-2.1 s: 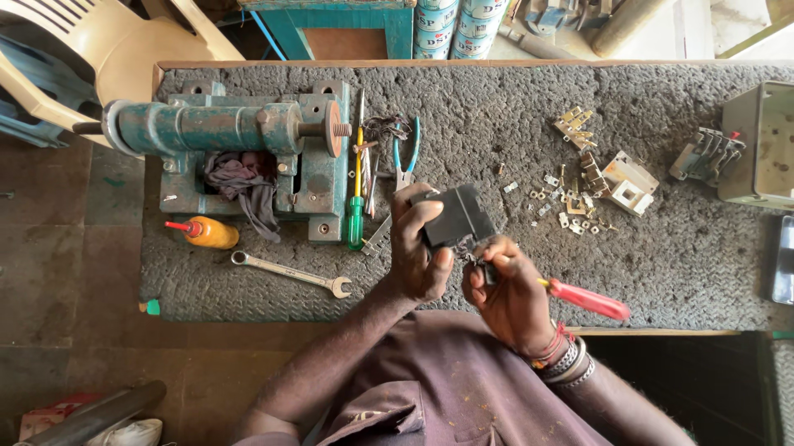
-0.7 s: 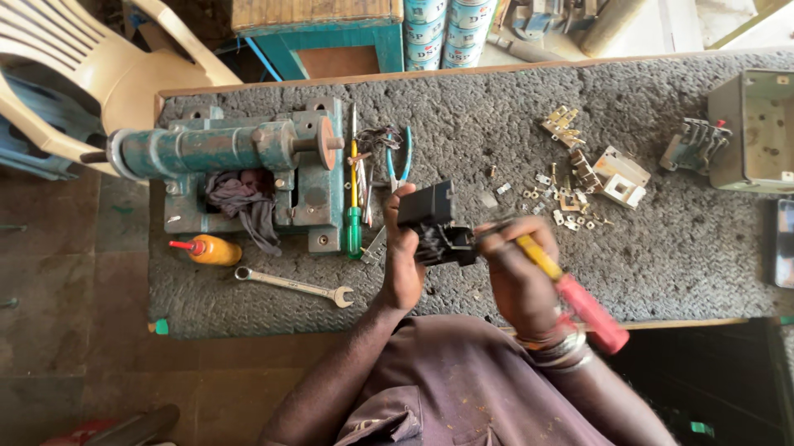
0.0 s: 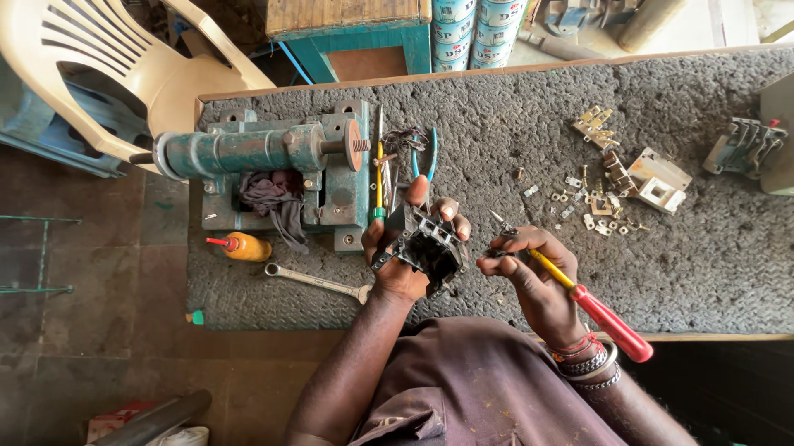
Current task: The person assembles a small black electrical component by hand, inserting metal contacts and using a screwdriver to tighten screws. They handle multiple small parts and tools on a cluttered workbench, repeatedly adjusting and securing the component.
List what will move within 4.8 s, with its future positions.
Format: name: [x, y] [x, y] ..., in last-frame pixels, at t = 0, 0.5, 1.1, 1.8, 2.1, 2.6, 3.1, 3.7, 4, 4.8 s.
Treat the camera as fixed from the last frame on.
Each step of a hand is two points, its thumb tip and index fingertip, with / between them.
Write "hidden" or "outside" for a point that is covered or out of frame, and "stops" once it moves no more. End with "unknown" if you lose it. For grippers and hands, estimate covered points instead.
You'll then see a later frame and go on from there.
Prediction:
black plastic contactor housing: [426, 245] [419, 249] [442, 258] [431, 254] [419, 255] [422, 260] [438, 275] [440, 277] [440, 278] [417, 296]
red-handled screwdriver with yellow shaft: [578, 292] [562, 290] [586, 336] [512, 275] [453, 216] stops
small black plastic insert: [498, 253] [491, 255] [468, 253] [459, 249] [455, 247] [449, 244] [452, 253] [467, 264] [459, 269] [438, 284]
left hand: [369, 222]/[423, 182] [361, 235]/[415, 192] [415, 243]/[452, 225] [394, 225]/[430, 218] [377, 229]/[416, 219] [392, 247]/[426, 223] [409, 258]/[443, 237] [411, 264]/[446, 245] [405, 269]/[443, 248] [401, 278]/[433, 261]
right hand: [509, 259]/[509, 249] [499, 257]/[496, 248] [478, 266]/[479, 258] [487, 242]/[483, 229] [464, 213]/[448, 181] [460, 258]/[456, 245] [475, 260]/[464, 260] [476, 268]/[472, 263] [484, 278]/[474, 271] [450, 289]/[455, 289]

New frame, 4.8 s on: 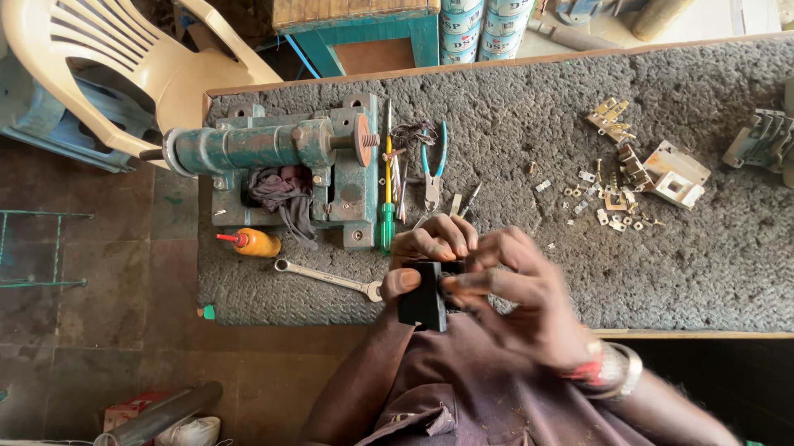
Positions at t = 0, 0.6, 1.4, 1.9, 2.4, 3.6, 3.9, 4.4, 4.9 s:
black plastic contactor housing: [428, 292] [437, 277] [480, 306] [476, 300] [473, 293] [457, 291] [454, 271] [462, 260] [468, 251]
small black plastic insert: [449, 280] [462, 271] [480, 258] [490, 278] [502, 297] [519, 278] [500, 273] hidden hidden
left hand: [412, 273]/[444, 257] [423, 261]/[431, 245] [472, 312]/[471, 278] [467, 308]/[466, 273] [470, 317]/[467, 281] [447, 324]/[443, 284] [470, 313]/[411, 271] [502, 303]/[455, 263] [417, 251]/[431, 195]
right hand: [462, 285]/[467, 285] [462, 283]/[463, 286] [492, 271]/[499, 266] [498, 282]/[505, 274] [509, 309]/[512, 303] [533, 276]/[530, 283] [514, 267]/[498, 260] [505, 284]/[481, 252] [509, 289]/[484, 249]

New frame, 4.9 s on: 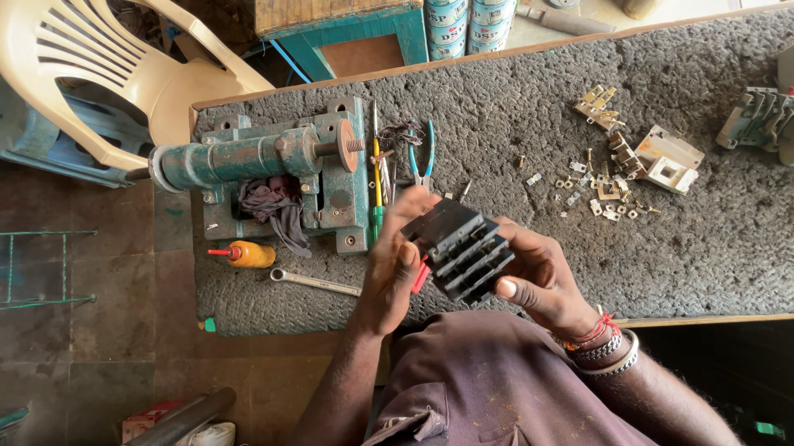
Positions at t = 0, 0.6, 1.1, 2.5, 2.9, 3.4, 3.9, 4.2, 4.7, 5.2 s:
black plastic contactor housing: [458, 250] [454, 256] [445, 262] [440, 261] [454, 246] [471, 246] [466, 259] [465, 265] [467, 266] [463, 260]
small black plastic insert: hidden [492, 227] hidden [539, 215] hidden hidden hidden [492, 237] stops
left hand: [404, 255]/[419, 195] [440, 291]/[446, 217] [471, 297]/[449, 226] [463, 299]/[424, 240] [481, 278]/[459, 231] [476, 269]/[470, 213] [488, 267]/[458, 228] [475, 266]/[454, 250] [480, 262]/[461, 258] [472, 250]/[454, 241]
right hand: [501, 287]/[475, 247] [503, 256]/[495, 220] [489, 259]/[488, 270] [557, 222]/[553, 208] [453, 284]/[460, 275] [490, 221]/[470, 215] [502, 235]/[494, 229] [502, 239]/[505, 236] [514, 240]/[521, 245] [505, 247]/[506, 240]

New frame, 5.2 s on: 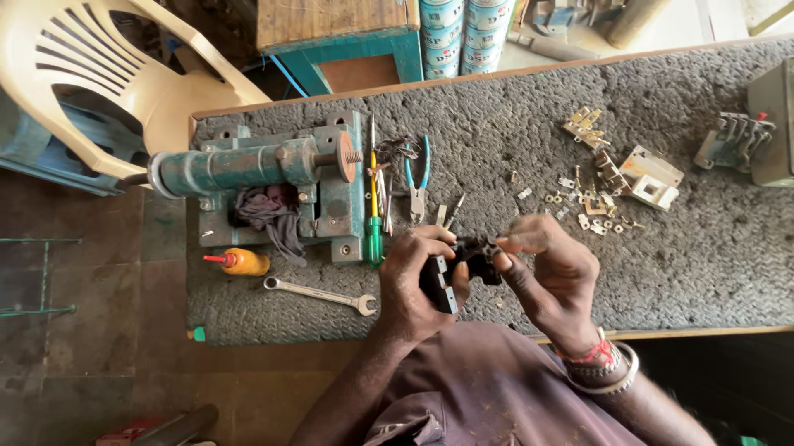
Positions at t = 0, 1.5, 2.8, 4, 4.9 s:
black plastic contactor housing: [457, 270] [491, 254] [464, 262] [466, 246] [437, 232]
small black plastic insert: [489, 250] hidden hidden hidden [524, 212]
left hand: [465, 260]/[448, 252] [514, 269]/[497, 212] [441, 264]/[428, 206] [447, 304]/[433, 214] [448, 261]/[419, 248]
right hand: [497, 257]/[498, 250] [496, 227]/[489, 205] [470, 265]/[463, 216] [474, 267]/[495, 250] [509, 215]/[526, 179]

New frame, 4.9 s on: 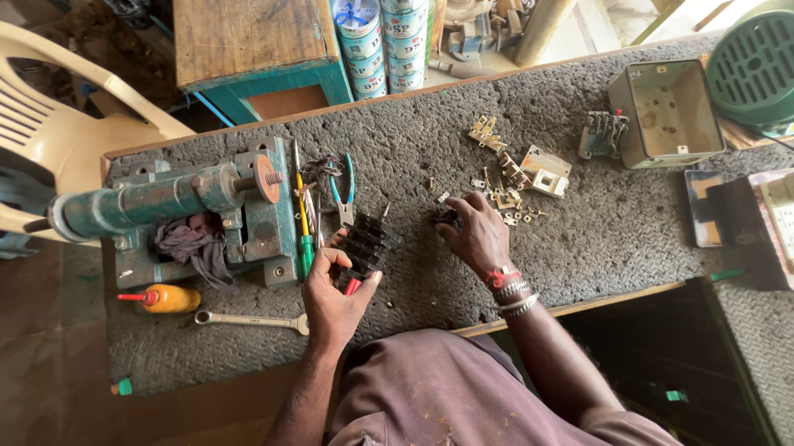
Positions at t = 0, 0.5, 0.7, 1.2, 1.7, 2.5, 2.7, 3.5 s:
black plastic contactor housing: [365, 245] [392, 240] [397, 214] [401, 202] [399, 166] [406, 140] stops
small black plastic insert: [444, 217] [586, 200] [597, 205] hidden hidden hidden hidden hidden
white square coil bobbin: [550, 183] [550, 183] [550, 183] [569, 176] [568, 176] [580, 167] stops
brown contact bar with metal prongs: [514, 171] [514, 171] [514, 171] [514, 171] [514, 171] [514, 171] [507, 179] [487, 200]
left hand: [380, 272]/[349, 262] [412, 259]/[384, 255] [418, 221]/[391, 219] [423, 226]/[379, 196] [419, 178]/[380, 117] [505, 192]/[498, 161] [525, 189]/[502, 145] [503, 223]/[463, 172]
right hand: [431, 221]/[441, 187] [591, 196]/[601, 182] [589, 202]/[604, 174] [549, 176]/[565, 146] [556, 175]/[570, 146] [571, 169]/[584, 139] [564, 177]/[573, 147] [552, 183]/[557, 172]

